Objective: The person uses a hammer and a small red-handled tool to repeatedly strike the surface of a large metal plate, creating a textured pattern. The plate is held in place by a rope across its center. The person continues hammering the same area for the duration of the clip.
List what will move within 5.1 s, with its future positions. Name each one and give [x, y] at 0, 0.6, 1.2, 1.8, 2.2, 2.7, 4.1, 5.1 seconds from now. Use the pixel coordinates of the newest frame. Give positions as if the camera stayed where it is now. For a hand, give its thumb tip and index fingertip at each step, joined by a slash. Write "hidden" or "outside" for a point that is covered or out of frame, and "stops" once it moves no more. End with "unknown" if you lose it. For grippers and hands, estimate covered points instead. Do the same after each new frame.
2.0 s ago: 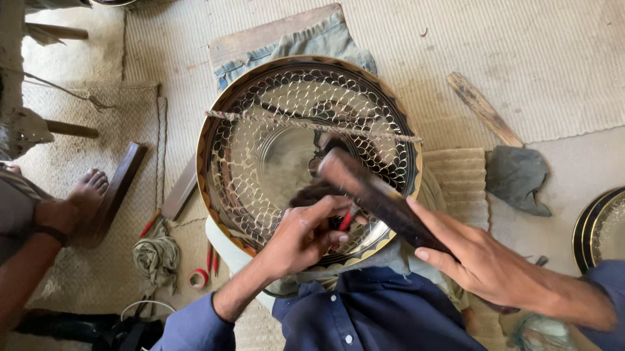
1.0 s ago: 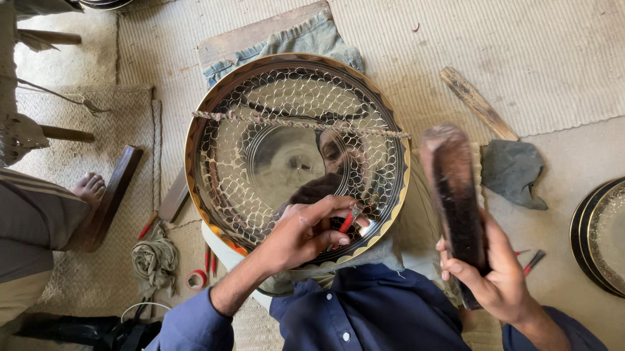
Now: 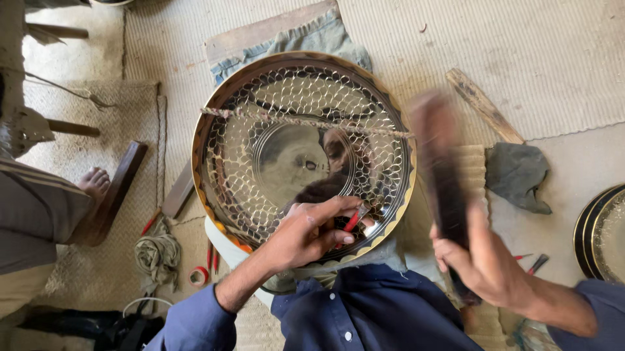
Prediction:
dark wooden mallet stick: [447, 195] [427, 213] [434, 198] [435, 191] [401, 203] [408, 206] [425, 192] [394, 207]
right hand: [437, 245]/[444, 185] [442, 250]/[445, 196] [450, 241]/[452, 184] [434, 234]/[437, 174] [432, 238]/[423, 183] [430, 236]/[424, 180] [443, 226]/[440, 177] [435, 235]/[435, 180]

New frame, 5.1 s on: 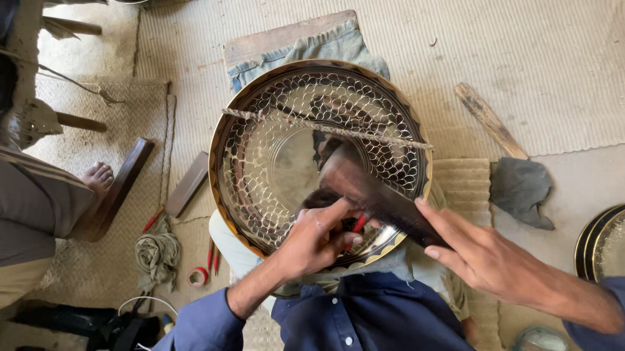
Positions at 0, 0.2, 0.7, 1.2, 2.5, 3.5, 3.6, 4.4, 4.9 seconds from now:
dark wooden mallet stick: [402, 214] [432, 198] [407, 216] [515, 171] [562, 231] [437, 225] [476, 197] [489, 185] [443, 205]
left hand: [357, 237]/[366, 209] [358, 237]/[366, 203] [359, 238]/[369, 205] [356, 239]/[365, 203] [359, 249]/[372, 213] [365, 246]/[377, 216] [365, 247]/[374, 214] [362, 239]/[367, 205] [361, 238]/[369, 203]
right hand: [442, 244]/[445, 190] [445, 236]/[447, 185] [446, 251]/[443, 196] [507, 238]/[498, 195] [478, 261]/[534, 229] [450, 247]/[447, 203] [453, 246]/[461, 197] [450, 240]/[475, 189] [450, 236]/[462, 178]

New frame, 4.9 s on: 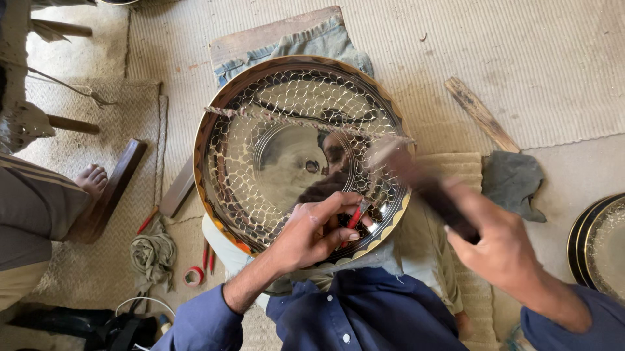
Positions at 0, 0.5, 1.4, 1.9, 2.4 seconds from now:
dark wooden mallet stick: [435, 198] [432, 216] [463, 179] [444, 190] [436, 211]
right hand: [443, 229]/[452, 171] [449, 228]/[455, 179] [452, 235]/[464, 175] [449, 227]/[457, 167] [450, 226]/[449, 177]

